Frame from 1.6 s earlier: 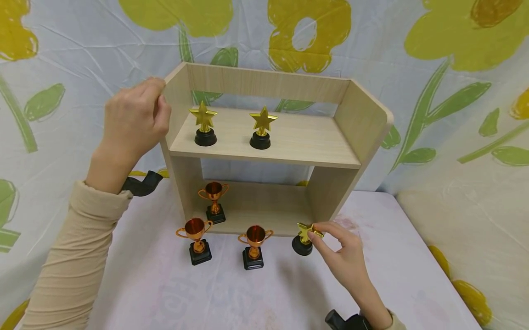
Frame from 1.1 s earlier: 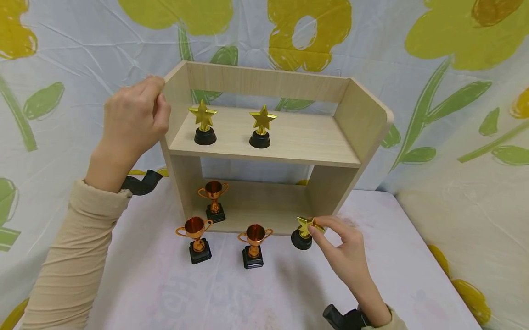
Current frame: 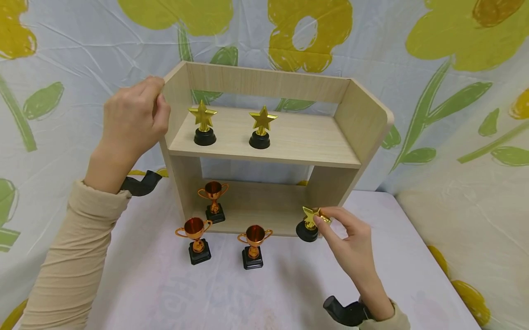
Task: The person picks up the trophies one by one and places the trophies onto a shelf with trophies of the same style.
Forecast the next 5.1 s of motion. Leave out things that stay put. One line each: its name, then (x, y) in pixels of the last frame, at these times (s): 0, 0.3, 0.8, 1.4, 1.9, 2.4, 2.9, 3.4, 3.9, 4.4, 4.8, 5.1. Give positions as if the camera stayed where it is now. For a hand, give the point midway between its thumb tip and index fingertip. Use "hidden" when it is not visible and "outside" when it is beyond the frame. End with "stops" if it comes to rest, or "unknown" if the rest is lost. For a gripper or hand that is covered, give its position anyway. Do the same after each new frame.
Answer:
gold star trophy: (310, 224) (312, 220) (316, 213) (323, 204) (330, 196) (333, 187) (335, 178) (337, 168) (338, 158) (336, 146) (332, 139) (327, 138)
right hand: (325, 217) (327, 214) (331, 206) (340, 197) (349, 187) (350, 177) (355, 165) (355, 155) (354, 143) (353, 130) (347, 125) (343, 122)

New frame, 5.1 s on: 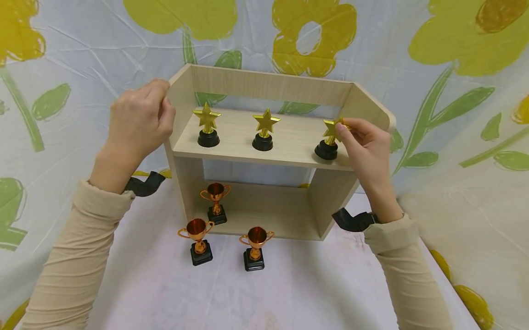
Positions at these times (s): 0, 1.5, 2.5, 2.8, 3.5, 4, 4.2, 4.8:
right hand: (346, 125) (348, 117) (345, 143) (336, 158) (322, 191) (306, 201) (294, 205) (277, 216)

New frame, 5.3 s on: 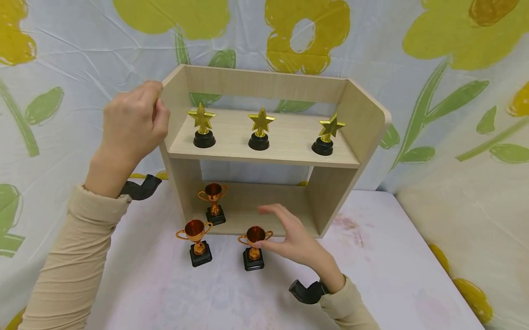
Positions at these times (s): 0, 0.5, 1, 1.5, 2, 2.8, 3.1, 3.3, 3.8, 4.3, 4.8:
bronze cup trophy: (255, 248) (255, 248) (255, 248) (255, 248) (255, 248) (257, 235) (258, 229) (258, 227) (257, 219) (259, 214) (260, 208)
right hand: (264, 227) (260, 236) (258, 238) (260, 239) (259, 237) (261, 224) (263, 218) (263, 216) (262, 208) (265, 201) (266, 194)

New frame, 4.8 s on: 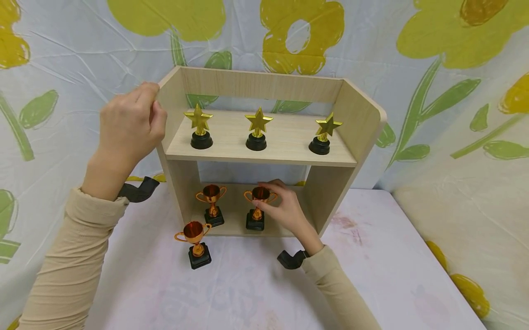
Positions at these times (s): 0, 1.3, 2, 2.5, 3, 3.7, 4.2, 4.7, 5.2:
right hand: (264, 194) (264, 193) (265, 188) (266, 186) (266, 187) (258, 192) (249, 196) (239, 196) (230, 199)

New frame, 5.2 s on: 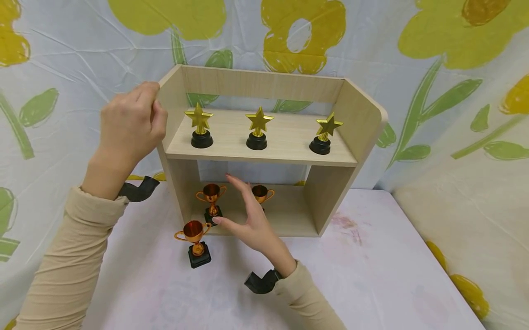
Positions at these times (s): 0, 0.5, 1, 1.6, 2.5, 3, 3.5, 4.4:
bronze cup trophy: (196, 244) (196, 244) (196, 244) (196, 244) (196, 244) (196, 245) (198, 240) (204, 236)
right hand: (230, 199) (219, 207) (207, 219) (201, 228) (200, 232) (199, 232) (201, 227) (208, 223)

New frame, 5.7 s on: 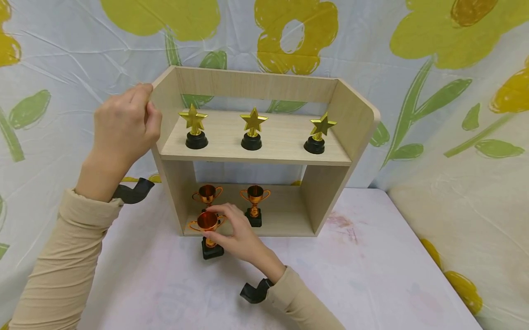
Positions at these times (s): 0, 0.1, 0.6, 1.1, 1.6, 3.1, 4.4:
bronze cup trophy: (210, 235) (211, 235) (219, 234) (229, 233) (240, 230) (273, 223) (291, 209)
right hand: (215, 222) (216, 222) (224, 222) (235, 220) (246, 218) (282, 210) (305, 197)

